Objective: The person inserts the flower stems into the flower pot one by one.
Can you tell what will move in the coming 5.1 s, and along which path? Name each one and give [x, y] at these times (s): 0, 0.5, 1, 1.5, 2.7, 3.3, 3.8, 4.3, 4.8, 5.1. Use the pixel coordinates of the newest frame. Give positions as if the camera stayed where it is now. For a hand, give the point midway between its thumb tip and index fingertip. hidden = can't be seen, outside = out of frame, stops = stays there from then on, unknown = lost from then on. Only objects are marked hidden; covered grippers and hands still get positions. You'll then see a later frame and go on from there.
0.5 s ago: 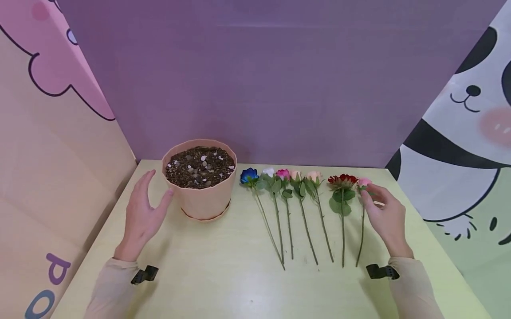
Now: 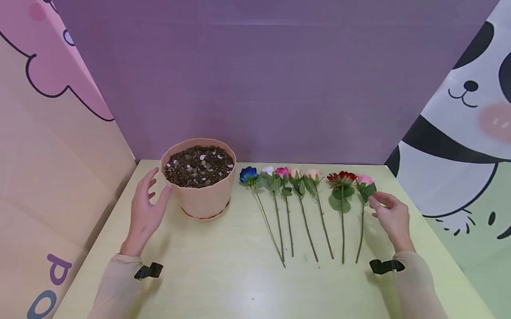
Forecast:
pink rose: [363, 205] [363, 205] [363, 205] [361, 204] [367, 196] [363, 182] [362, 174] [351, 158] [338, 148] [332, 145]
right hand: [376, 193] [369, 202] [368, 206] [366, 206] [368, 195] [366, 184] [364, 175] [357, 166] [345, 155] [334, 152]

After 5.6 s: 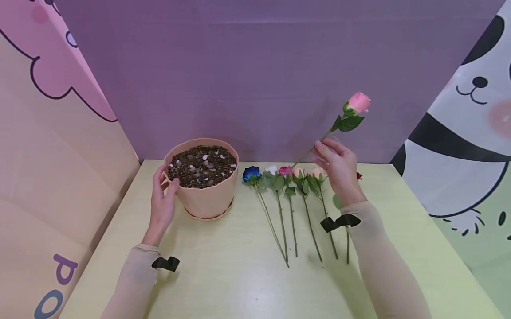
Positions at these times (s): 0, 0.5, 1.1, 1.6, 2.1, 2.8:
pink rose: [327, 134] [320, 125] [305, 112] [283, 107] [256, 105] [220, 106]
right hand: [325, 143] [318, 134] [300, 123] [279, 122] [255, 123] [228, 121]

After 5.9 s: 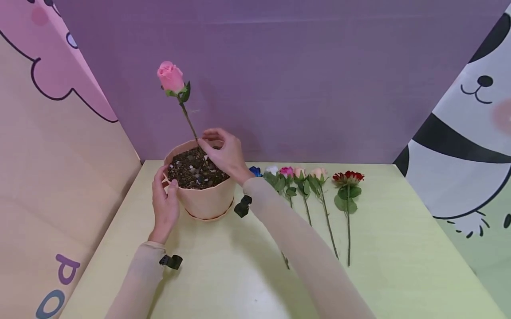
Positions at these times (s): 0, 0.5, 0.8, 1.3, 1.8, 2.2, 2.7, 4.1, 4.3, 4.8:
right hand: [214, 139] [234, 139] [248, 144] [275, 153] [295, 164] [315, 172] [348, 179] [353, 207] stops

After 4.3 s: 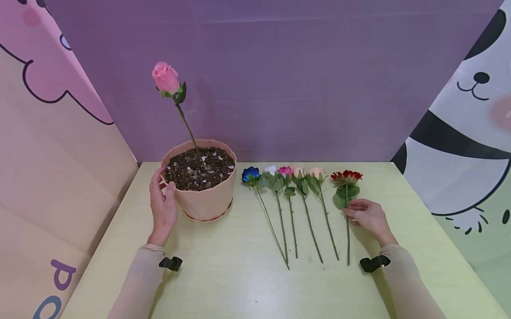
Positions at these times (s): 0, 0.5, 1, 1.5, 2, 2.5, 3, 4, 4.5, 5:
red sunflower: [347, 204] [345, 202] [345, 201] [345, 200] [344, 194] [353, 183] [355, 171] [348, 150] [334, 137] [313, 120]
right hand: [351, 205] [353, 202] [353, 201] [349, 202] [351, 199] [356, 188] [353, 176] [335, 154] [320, 142] [298, 133]

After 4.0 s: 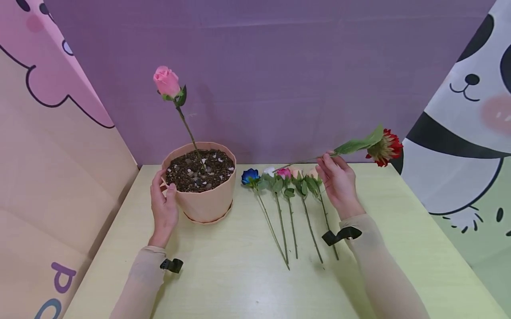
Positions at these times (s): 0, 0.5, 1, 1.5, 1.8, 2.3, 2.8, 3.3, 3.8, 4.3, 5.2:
red sunflower: [345, 150] [331, 137] [311, 121] [276, 107] [256, 105] [228, 110] [217, 108] [212, 113] [207, 118] stops
right hand: [333, 154] [318, 143] [296, 134] [267, 127] [251, 128] [234, 132] [226, 131] [222, 137] [219, 147] [219, 151] [222, 146]

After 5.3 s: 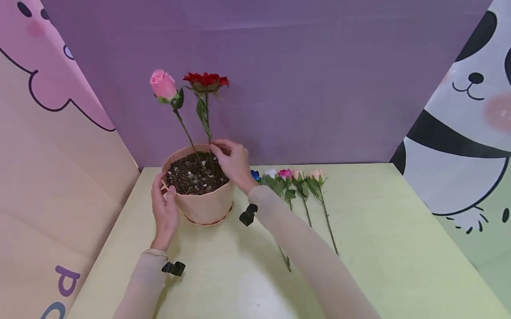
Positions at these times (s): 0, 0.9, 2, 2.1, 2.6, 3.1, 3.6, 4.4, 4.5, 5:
right hand: [222, 145] [239, 143] [278, 160] [282, 162] [305, 170] [326, 184] [330, 197] stops

